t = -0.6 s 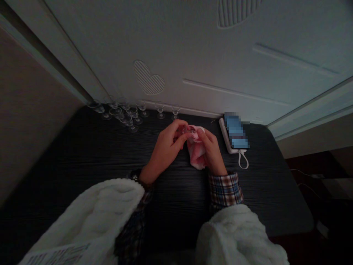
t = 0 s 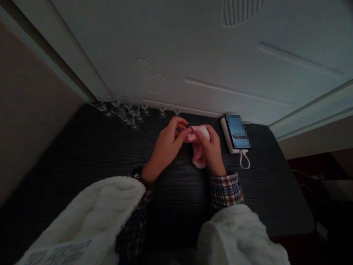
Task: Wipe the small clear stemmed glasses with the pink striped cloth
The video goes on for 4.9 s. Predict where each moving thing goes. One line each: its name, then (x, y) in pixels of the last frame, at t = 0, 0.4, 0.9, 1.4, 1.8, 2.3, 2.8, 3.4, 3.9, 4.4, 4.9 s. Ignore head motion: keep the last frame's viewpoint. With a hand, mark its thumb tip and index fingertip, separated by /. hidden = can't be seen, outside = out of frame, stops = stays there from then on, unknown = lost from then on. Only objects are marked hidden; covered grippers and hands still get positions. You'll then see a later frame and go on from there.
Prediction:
left hand: (190, 131)/(189, 126) (191, 134)/(191, 129) (189, 132)/(192, 132) (190, 132)/(195, 129) (194, 137)/(193, 130) (197, 142)/(195, 131) (197, 138)/(197, 130) (196, 135)/(197, 129) (193, 132)/(192, 126) (191, 133)/(193, 124) (192, 129)/(190, 131)
right hand: (197, 131)/(196, 132) (192, 134)/(195, 131) (188, 138)/(191, 129) (189, 138)/(192, 128) (190, 139)/(191, 130) (192, 140)/(189, 135) (193, 138)/(196, 137) (197, 137)/(196, 132) (193, 134)/(193, 132) stops

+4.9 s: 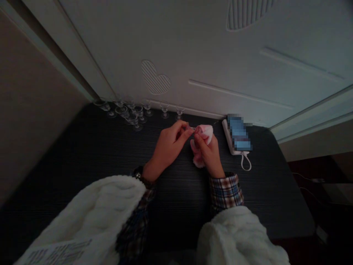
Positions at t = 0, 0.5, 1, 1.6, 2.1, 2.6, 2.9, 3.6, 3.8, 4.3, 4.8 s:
left hand: (194, 130)/(192, 132) (191, 129)/(194, 126) (193, 131)/(194, 126) (196, 132)/(190, 137) (198, 135)/(196, 127) (196, 134)/(197, 131) (196, 132)/(195, 131) (194, 135)/(195, 122) (195, 134)/(195, 123) (195, 133)/(193, 129) (196, 134)/(193, 126)
right hand: (196, 134)/(196, 132) (195, 135)/(195, 132) (196, 134)/(196, 131) (204, 131)/(206, 128) (208, 129)/(203, 131) (210, 128)/(205, 131) (210, 129)/(205, 131) (214, 128)/(207, 128) (213, 127)/(206, 129) stops

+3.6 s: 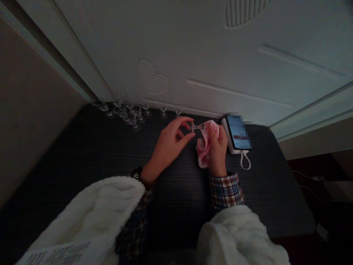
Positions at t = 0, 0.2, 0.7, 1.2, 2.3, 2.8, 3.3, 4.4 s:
pink striped cloth: (206, 143) (206, 143) (205, 143) (205, 143) (204, 143) (204, 144) (203, 143) (199, 154)
small clear stemmed glass: (198, 127) (198, 128) (197, 128) (196, 128) (197, 130) (195, 130) (194, 128) (190, 144)
left hand: (194, 135)/(194, 122) (194, 134)/(195, 123) (195, 132)/(192, 129) (196, 133)/(193, 126) (197, 136)/(191, 136) (195, 133)/(188, 140) (194, 131)/(192, 131) (187, 150)/(185, 149)
right hand: (214, 127)/(207, 128) (213, 127)/(206, 128) (211, 127)/(205, 129) (210, 127)/(205, 130) (210, 127)/(204, 130) (208, 128)/(204, 132) (208, 128)/(203, 131) (201, 144)/(198, 145)

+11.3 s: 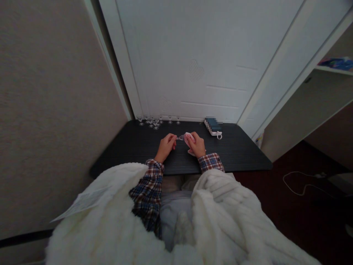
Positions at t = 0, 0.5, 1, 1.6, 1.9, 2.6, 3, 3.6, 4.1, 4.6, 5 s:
left hand: (177, 137)/(177, 140) (177, 137)/(177, 140) (177, 138)/(176, 140) (178, 139)/(177, 139) (180, 142)/(179, 140) (180, 143)/(179, 142) (180, 143)/(179, 142) (181, 144)/(179, 142) (180, 140)/(178, 139) (180, 141)/(178, 138) (177, 142)/(177, 140)

